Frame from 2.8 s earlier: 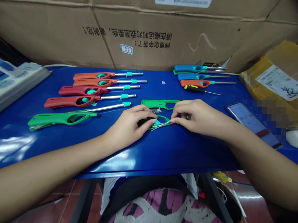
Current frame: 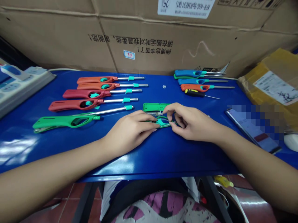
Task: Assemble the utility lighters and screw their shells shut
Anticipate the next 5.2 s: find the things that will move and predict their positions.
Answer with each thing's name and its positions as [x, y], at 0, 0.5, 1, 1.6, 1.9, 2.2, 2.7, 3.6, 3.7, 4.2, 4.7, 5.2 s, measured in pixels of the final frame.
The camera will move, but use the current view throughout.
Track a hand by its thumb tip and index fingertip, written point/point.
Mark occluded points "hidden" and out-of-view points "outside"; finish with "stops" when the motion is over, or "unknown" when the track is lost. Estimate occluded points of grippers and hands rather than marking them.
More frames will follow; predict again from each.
left hand: [156, 129]/[162, 128] [154, 118]/[154, 114] [156, 121]/[155, 120] [153, 119]/[154, 118] [155, 122]/[157, 120] [156, 121]/[158, 119] stops
right hand: [173, 124]/[163, 116] [172, 126]/[162, 123] [174, 129]/[161, 127] [176, 116]/[172, 117] [170, 118]/[170, 116] [168, 117]/[169, 118] [169, 118]/[170, 120] [168, 118]/[170, 119] [168, 119]/[170, 120] [168, 118]/[169, 120] stops

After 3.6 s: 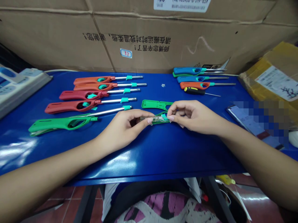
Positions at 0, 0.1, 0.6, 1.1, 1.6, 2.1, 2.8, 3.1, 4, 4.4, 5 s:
right hand: [167, 118]/[169, 119] [167, 118]/[169, 119] [167, 118]/[168, 119] [165, 117]/[167, 119] [166, 117]/[166, 119] [165, 117]/[165, 120] [166, 117]/[165, 119] [168, 117]/[165, 120] [169, 121]/[164, 122] [171, 121]/[164, 124] [169, 119]/[163, 117]

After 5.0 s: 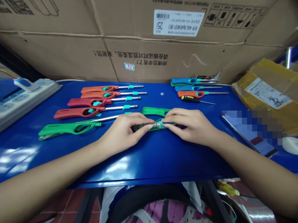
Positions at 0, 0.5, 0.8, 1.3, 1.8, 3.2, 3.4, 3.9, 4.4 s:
left hand: [153, 126]/[157, 124] [148, 129]/[151, 127] [147, 128]/[151, 127] [144, 128]/[147, 127] [143, 127]/[147, 128] [148, 129]/[149, 126] [151, 130]/[152, 125] [149, 131]/[161, 128] [147, 130]/[159, 128]
right hand: [167, 125]/[162, 123] [165, 130]/[158, 124] [165, 132]/[155, 126] [165, 133]/[153, 126] [163, 135]/[152, 127] [165, 132]/[154, 122] [170, 124]/[163, 116] [175, 125]/[175, 124] [177, 126]/[177, 127]

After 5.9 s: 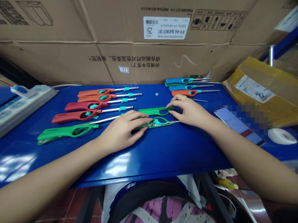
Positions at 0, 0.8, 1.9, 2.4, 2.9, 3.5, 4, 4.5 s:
green lighter shell cover: [156, 111] [156, 102] [152, 122] stops
left hand: [146, 127]/[153, 122] [140, 117]/[145, 105] [144, 129]/[147, 121] [145, 129]/[146, 121] [146, 128]/[147, 121] [146, 128]/[147, 121] [146, 128]/[147, 121] [145, 128]/[145, 122]
right hand: [170, 112]/[167, 110] [166, 104]/[170, 105] [158, 128]/[157, 119] [159, 128]/[158, 120] [158, 129]/[160, 120] [159, 123]/[157, 119] [159, 122]/[155, 118] [166, 123]/[167, 121]

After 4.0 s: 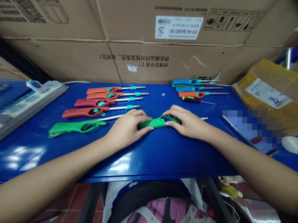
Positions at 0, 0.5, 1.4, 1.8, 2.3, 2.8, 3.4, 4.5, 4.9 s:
green lighter shell cover: [160, 121] [159, 121] [158, 121] [158, 121] [159, 120] [159, 117] [160, 120] [165, 109] [165, 109]
left hand: [152, 127]/[154, 121] [151, 127]/[151, 121] [150, 127]/[150, 121] [149, 128]/[150, 121] [148, 128]/[149, 120] [148, 123]/[150, 120] [151, 127]/[153, 119] [153, 129]/[159, 117] [151, 132]/[165, 128]
right hand: [165, 122]/[162, 118] [173, 124]/[174, 122] [174, 120]/[171, 121] [174, 123]/[173, 124] [173, 122]/[173, 120] [172, 120]/[174, 118] [174, 124]/[177, 121] [182, 108]/[183, 110] [172, 125]/[172, 127]

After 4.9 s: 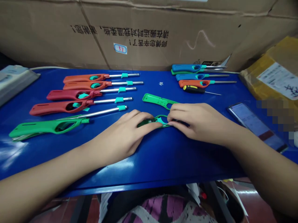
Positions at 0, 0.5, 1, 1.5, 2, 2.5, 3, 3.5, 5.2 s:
left hand: [145, 131]/[163, 126] [143, 133]/[162, 127] [143, 131]/[160, 127] [143, 131]/[159, 128] [145, 132]/[158, 130] [145, 133]/[158, 131] [142, 133]/[160, 131] [143, 134]/[160, 131] [142, 134]/[164, 131]
right hand: [171, 121]/[171, 124] [170, 122]/[171, 126] [182, 123]/[181, 123] [180, 125]/[188, 131] [177, 128]/[177, 127] [175, 126]/[175, 130] [176, 128]/[177, 136] [173, 134]/[175, 144] [173, 133]/[178, 142]

